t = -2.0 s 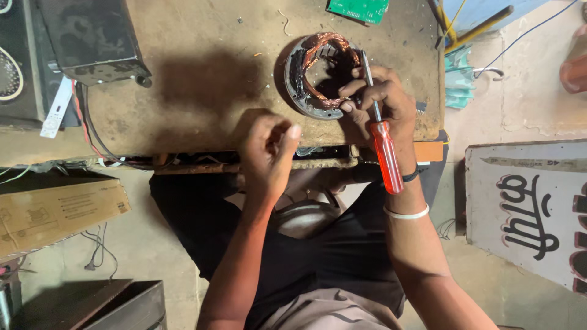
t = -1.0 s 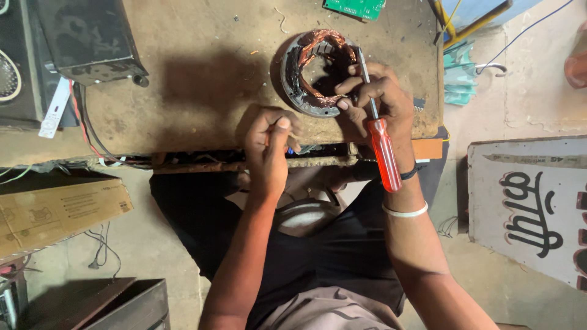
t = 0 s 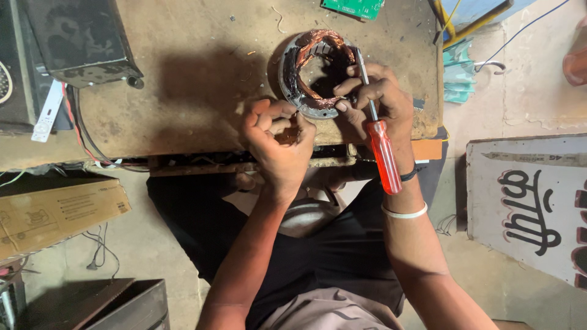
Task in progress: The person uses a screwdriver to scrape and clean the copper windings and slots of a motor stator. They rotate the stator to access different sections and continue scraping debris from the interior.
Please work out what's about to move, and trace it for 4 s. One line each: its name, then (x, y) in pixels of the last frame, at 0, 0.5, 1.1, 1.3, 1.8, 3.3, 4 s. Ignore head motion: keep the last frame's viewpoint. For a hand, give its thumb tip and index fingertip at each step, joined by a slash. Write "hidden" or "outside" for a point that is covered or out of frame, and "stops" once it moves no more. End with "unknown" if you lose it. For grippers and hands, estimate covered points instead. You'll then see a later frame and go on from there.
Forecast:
red-handled screwdriver: (376, 127) (376, 128) (376, 128) (376, 127) (376, 126) (373, 136) (350, 145)
motor stator with copper windings: (316, 74) (318, 74) (319, 75) (318, 74) (319, 75) (306, 74) (303, 76)
left hand: (304, 117)/(267, 102) (296, 127)/(264, 115) (272, 156)/(237, 153) (300, 134)/(280, 120) (290, 132)/(286, 131) (315, 116)/(297, 90) (305, 109)/(301, 90)
right hand: (338, 102)/(362, 105) (338, 102)/(362, 104) (337, 103)/(360, 106) (339, 100)/(362, 104) (339, 102)/(361, 106) (326, 130)/(356, 109) (333, 127)/(340, 121)

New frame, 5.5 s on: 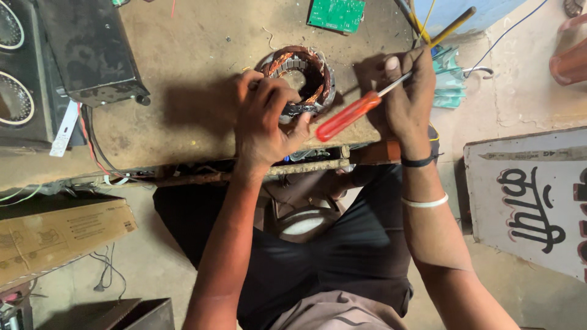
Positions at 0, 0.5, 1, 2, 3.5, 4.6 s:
red-handled screwdriver: (371, 100) (445, 132) (436, 134) (426, 58) (379, 161) (358, 162)
left hand: (307, 115)/(294, 100) (327, 110)/(315, 87) (319, 106)/(305, 63) (335, 124)/(285, 60) (334, 112)/(294, 65) (323, 103)/(291, 106)
right hand: (390, 56)/(403, 71) (436, 66)/(405, 89) (430, 70)/(397, 98) (392, 43)/(370, 78) (329, 137)/(330, 133) (318, 135)/(320, 127)

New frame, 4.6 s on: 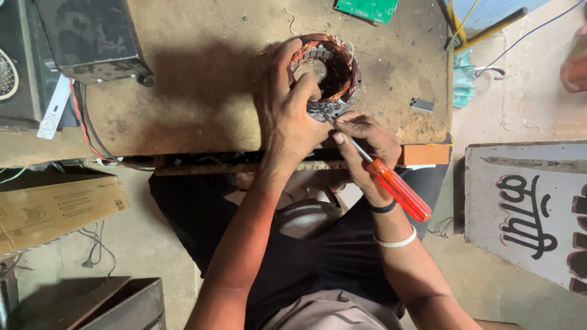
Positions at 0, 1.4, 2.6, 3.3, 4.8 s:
red-handled screwdriver: (377, 168) (375, 155) (398, 133) (375, 168) (393, 146)
left hand: (344, 100)/(310, 101) (325, 107)/(311, 100) (326, 103)/(313, 97) (355, 106)/(310, 97) (341, 97)/(312, 97)
right hand: (336, 134)/(340, 127) (333, 130)/(340, 127) (343, 120)/(345, 124) (337, 131)/(342, 128) (346, 126)/(352, 126)

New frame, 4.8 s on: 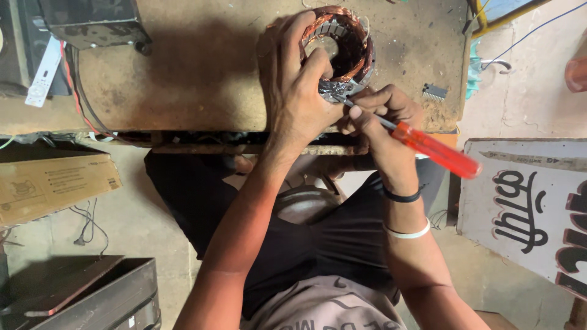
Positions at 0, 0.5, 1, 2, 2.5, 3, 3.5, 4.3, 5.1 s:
red-handled screwdriver: (403, 133) (396, 135) (384, 150) (356, 166) (355, 171) (397, 143) (381, 157) (401, 135) (392, 145)
left hand: (352, 79)/(322, 77) (340, 80)/(322, 78) (367, 92)/(322, 79) (371, 99)/(323, 77) (370, 98)/(324, 72) (368, 85)/(323, 80) (367, 94)/(323, 79) (344, 85)/(322, 77) (367, 86)/(321, 77)
right hand: (356, 110)/(362, 110) (345, 114)/(352, 115) (347, 115)/(355, 117) (336, 119)/(347, 125) (339, 123)/(351, 128) (355, 114)/(362, 117) (348, 118)/(356, 119) (355, 105)/(362, 107) (351, 110)/(358, 112)

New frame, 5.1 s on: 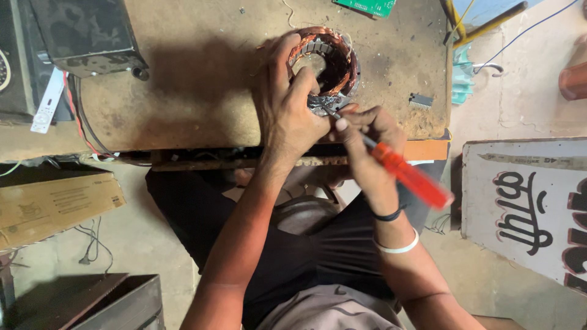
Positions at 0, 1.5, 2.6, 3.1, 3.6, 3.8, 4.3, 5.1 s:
red-handled screwdriver: (382, 153) (374, 159) (362, 155) (355, 161) (356, 146) (359, 156) (374, 177) (388, 137)
left hand: (354, 98)/(310, 92) (354, 100)/(316, 84) (317, 98)/(310, 88) (314, 96)/(311, 90) (305, 92)/(310, 81) (315, 95)/(312, 87) (358, 104)/(314, 88) (339, 113)/(337, 86)
right hand: (340, 121)/(348, 124) (335, 121)/(345, 123) (326, 120)/(335, 112) (326, 115)/(336, 112) (326, 117)/(338, 111) (327, 119)/(338, 106) (339, 136)/(344, 123) (337, 108)/(354, 116)

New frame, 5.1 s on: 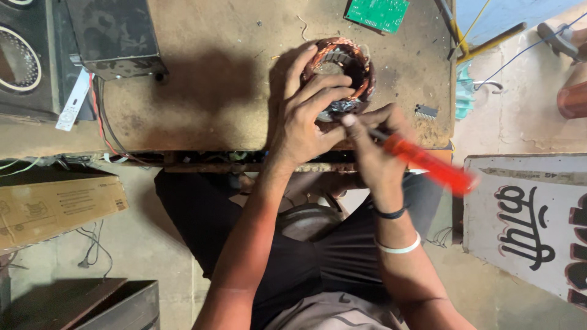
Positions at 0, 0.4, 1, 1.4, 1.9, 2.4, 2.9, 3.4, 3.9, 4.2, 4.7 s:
red-handled screwdriver: (395, 145) (404, 148) (374, 167) (356, 157) (369, 144) (351, 149) (368, 140) (357, 165) (358, 179) (348, 173) (344, 166)
left hand: (349, 121)/(347, 95) (348, 120)/(354, 95) (365, 122)/(343, 96) (363, 123)/(344, 93) (355, 122)/(350, 94) (364, 123)/(350, 84) (349, 117)/(350, 91) (364, 122)/(346, 92) (364, 121)/(345, 93) (365, 122)/(348, 91) (357, 124)/(342, 87)
right hand: (347, 116)/(363, 124) (357, 120)/(371, 124) (382, 207)/(377, 198) (343, 202)/(345, 190) (351, 147)/(365, 161) (326, 183)/(337, 182) (349, 143)/(366, 161) (338, 201)/(352, 206) (343, 223)/(354, 221) (326, 211)/(340, 213) (319, 200)/(335, 202)

